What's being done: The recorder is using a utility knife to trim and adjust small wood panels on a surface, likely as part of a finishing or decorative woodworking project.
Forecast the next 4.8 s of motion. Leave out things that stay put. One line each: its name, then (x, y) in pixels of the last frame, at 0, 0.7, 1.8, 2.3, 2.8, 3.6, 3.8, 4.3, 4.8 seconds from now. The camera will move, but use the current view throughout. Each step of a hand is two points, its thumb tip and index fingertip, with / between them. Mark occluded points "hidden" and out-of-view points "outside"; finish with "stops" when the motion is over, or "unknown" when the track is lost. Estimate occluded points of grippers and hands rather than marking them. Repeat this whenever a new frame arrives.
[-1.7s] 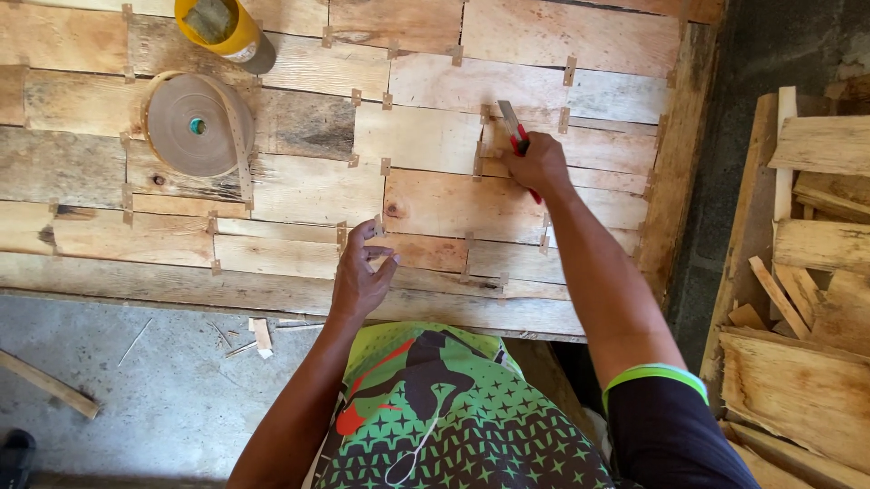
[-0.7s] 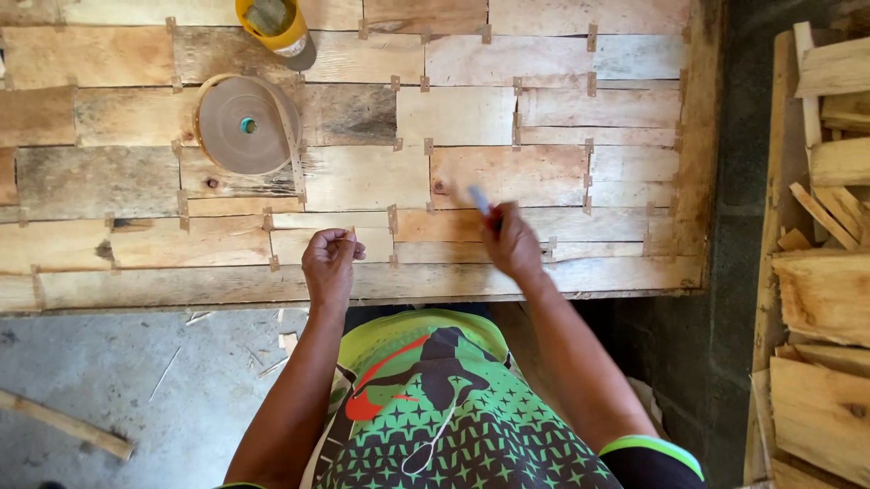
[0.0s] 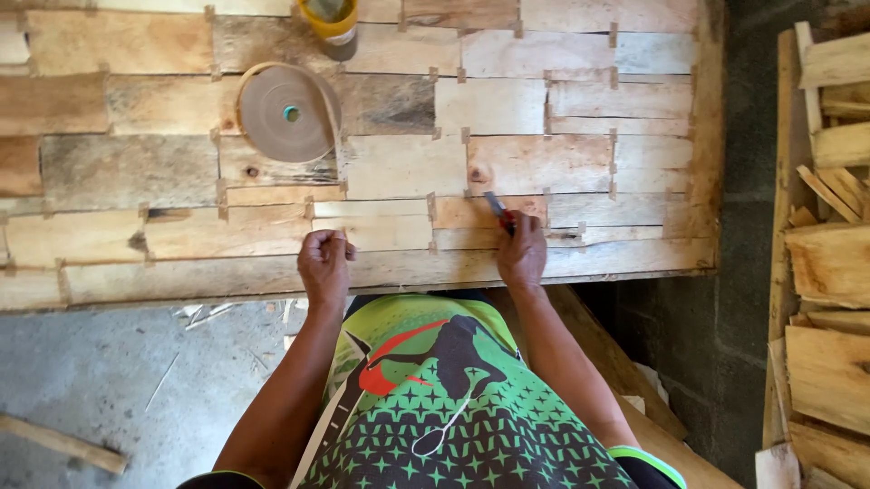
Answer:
red utility knife: (504, 217) (639, 271) (632, 242) (636, 242) (541, 180) (541, 196) stops
small strip of brown paper tape: (341, 236) (315, 256) hidden hidden hidden hidden hidden hidden hidden
left hand: (339, 232)/(340, 237) (343, 273)/(314, 254) (416, 254)/(397, 219) (409, 256)/(390, 222) (409, 259)/(390, 226) (408, 253)/(389, 226) (409, 248)/(392, 219) (403, 249)/(384, 220) (401, 249)/(384, 224)
right hand: (498, 233)/(508, 212) (623, 264)/(647, 266) (609, 241)/(638, 256) (612, 238)/(645, 249) (547, 188)/(570, 163) (682, 154)/(715, 177) (659, 159)/(697, 164) (657, 205)/(688, 229) (597, 208)/(638, 210)

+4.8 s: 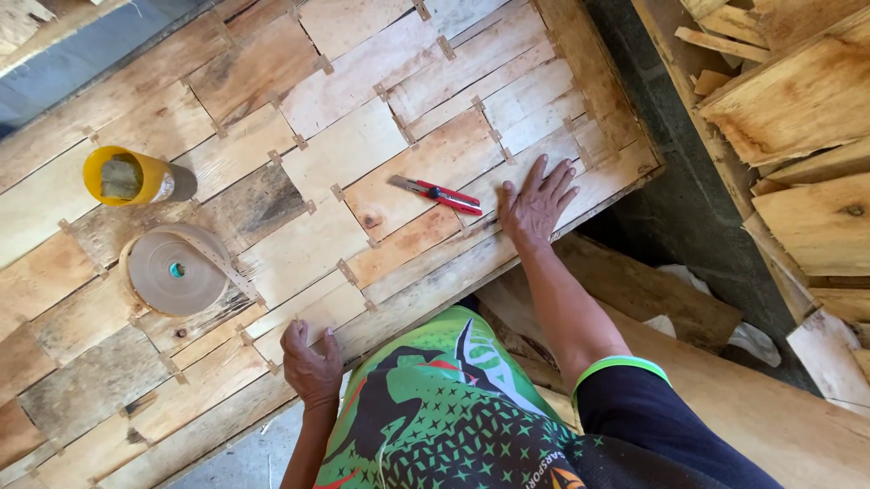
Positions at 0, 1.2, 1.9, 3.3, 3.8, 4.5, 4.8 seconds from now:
red utility knife: (438, 194) (548, 178) (556, 180) (433, 87) (428, 62) (387, 28) outside
left hand: (329, 329)/(296, 321) (341, 326)/(309, 308) (339, 337)/(307, 311) (434, 281)/(395, 251) (430, 267)/(390, 244) (431, 262)/(389, 238) (430, 260)/(384, 235)
right hand: (501, 179)/(546, 154) (532, 173)/(534, 177) (530, 169)/(540, 172) (424, 114)/(429, 110) (422, 102)/(430, 97) (375, 48)/(383, 43) (338, 17)/(347, 15)

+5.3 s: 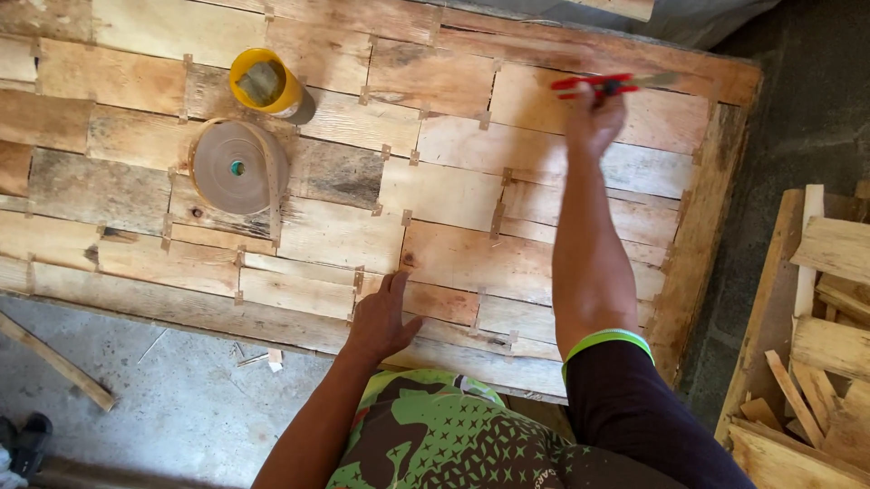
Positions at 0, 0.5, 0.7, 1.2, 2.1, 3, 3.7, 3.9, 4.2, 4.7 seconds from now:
red utility knife: (608, 84) (544, 222) (526, 252) (536, 265) hidden (534, 255) stops
small strip of brown paper tape: hidden (442, 250) (485, 225) (524, 229) (412, 166) (291, 94) (289, 95) (306, 87) (288, 97) (263, 106)
left hand: (421, 321)/(403, 272) (443, 255)/(442, 245) (484, 235)/(485, 223) (529, 241)/(515, 190) (385, 243)/(377, 234) (289, 94)/(274, 93) (278, 93)/(281, 96) (274, 92)/(280, 101) (262, 103)/(251, 96) (262, 110)/(262, 110)
right hand: (585, 87)/(596, 83) (551, 245)/(550, 235) (542, 269)/(545, 248) (535, 237)/(538, 229) (424, 164)/(427, 165) (301, 95)/(307, 96) (296, 91)/(302, 94) (315, 76)/(324, 83) (295, 86)/(297, 89) (266, 104)/(272, 100)

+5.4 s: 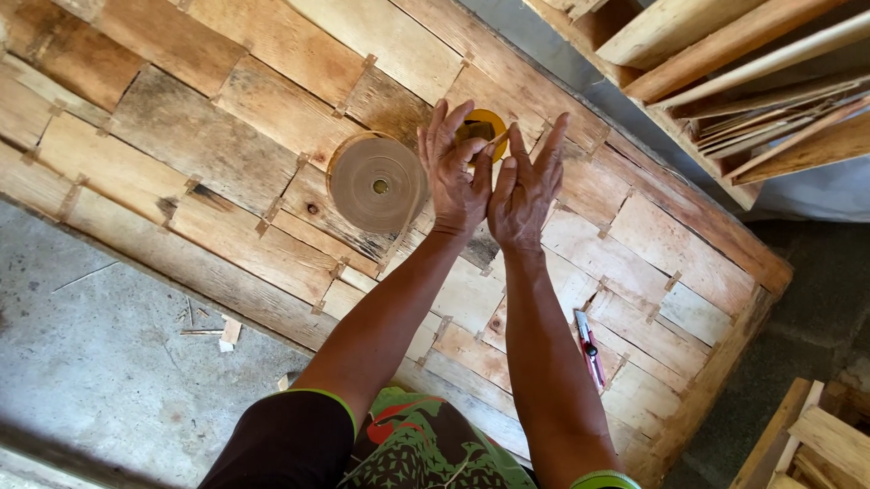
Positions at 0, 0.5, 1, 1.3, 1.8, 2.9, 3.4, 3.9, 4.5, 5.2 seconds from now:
small strip of brown paper tape: (499, 139) (484, 138) (475, 140) (476, 140) (521, 201) (696, 235) stops
left hand: (487, 142)/(489, 147) (478, 138)/(480, 151) (474, 140)/(477, 144) (474, 146)/(476, 150) (518, 212)/(514, 209) (515, 357)/(516, 316) (511, 359)/(510, 317) stops
right hand: (513, 154)/(513, 128) (510, 141)/(553, 113) (493, 123)/(537, 114) (506, 126)/(540, 112) (536, 201)/(542, 190) (702, 235)/(706, 234) (703, 233)/(706, 232) (703, 235)/(708, 233) (695, 232)/(704, 227) (698, 233)/(711, 223)

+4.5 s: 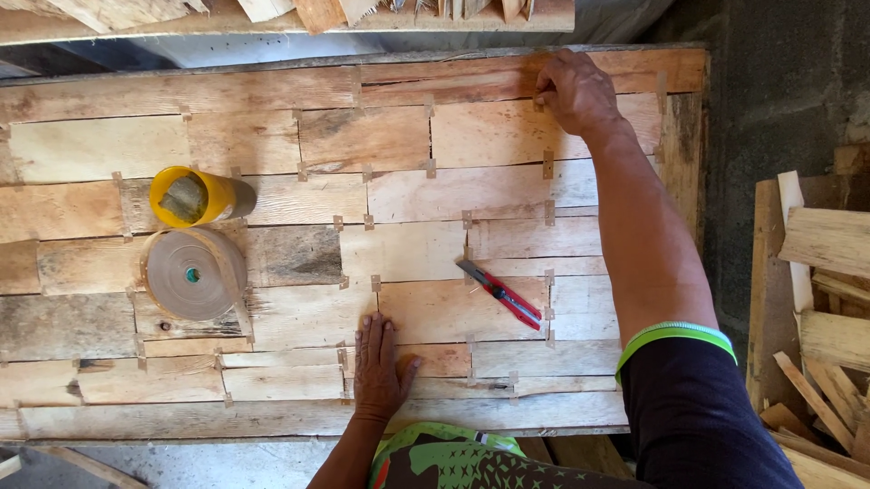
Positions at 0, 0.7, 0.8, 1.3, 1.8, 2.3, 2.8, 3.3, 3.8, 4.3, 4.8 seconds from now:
left hand: (417, 357)/(386, 322) (416, 359)/(384, 323) (415, 359)/(383, 323) (416, 360)/(383, 323) (415, 359)/(382, 323) (416, 360)/(383, 324) (417, 357)/(385, 322) (416, 352)/(384, 317) (415, 352)/(383, 316) (405, 353)/(375, 317) (369, 414)/(336, 383)
right hand: (536, 100)/(542, 87) (534, 102)/(537, 81) (535, 103)/(536, 78) (540, 102)/(549, 82) (545, 104)/(541, 103) (538, 87)/(545, 77) (607, 18)/(572, 49) (560, 18)/(539, 56) (630, 13)/(604, 37) (511, 302)/(530, 272) (511, 311)/(521, 297)

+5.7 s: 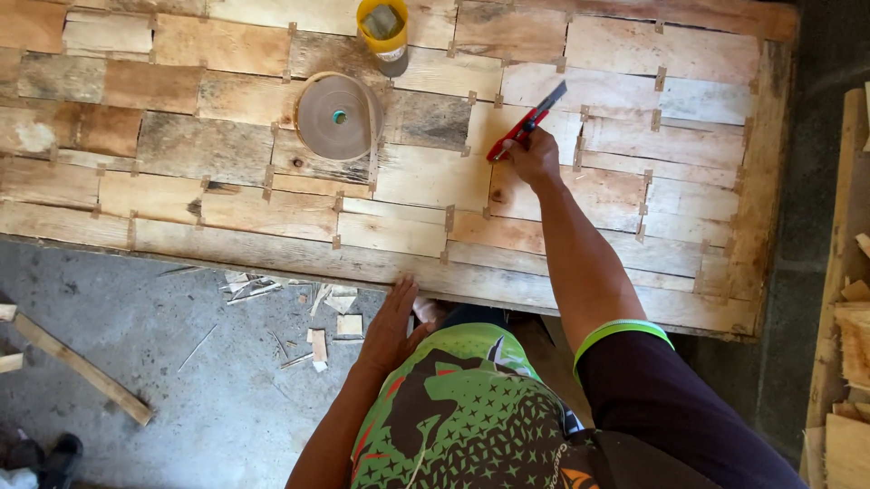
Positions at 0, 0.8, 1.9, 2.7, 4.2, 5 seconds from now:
red utility knife: (526, 125) (505, 189) (568, 158) (502, 228) (503, 219) (500, 214)
left hand: (429, 325)/(411, 283) (457, 297)/(450, 260) (504, 277)/(481, 222) (463, 272)/(448, 238) (487, 285)/(462, 240) (485, 267)/(459, 240)
right hand: (510, 136)/(518, 137) (496, 207)/(497, 200) (590, 177)/(595, 166) (519, 239)/(504, 221) (504, 227)/(500, 218) (503, 218)/(500, 221)

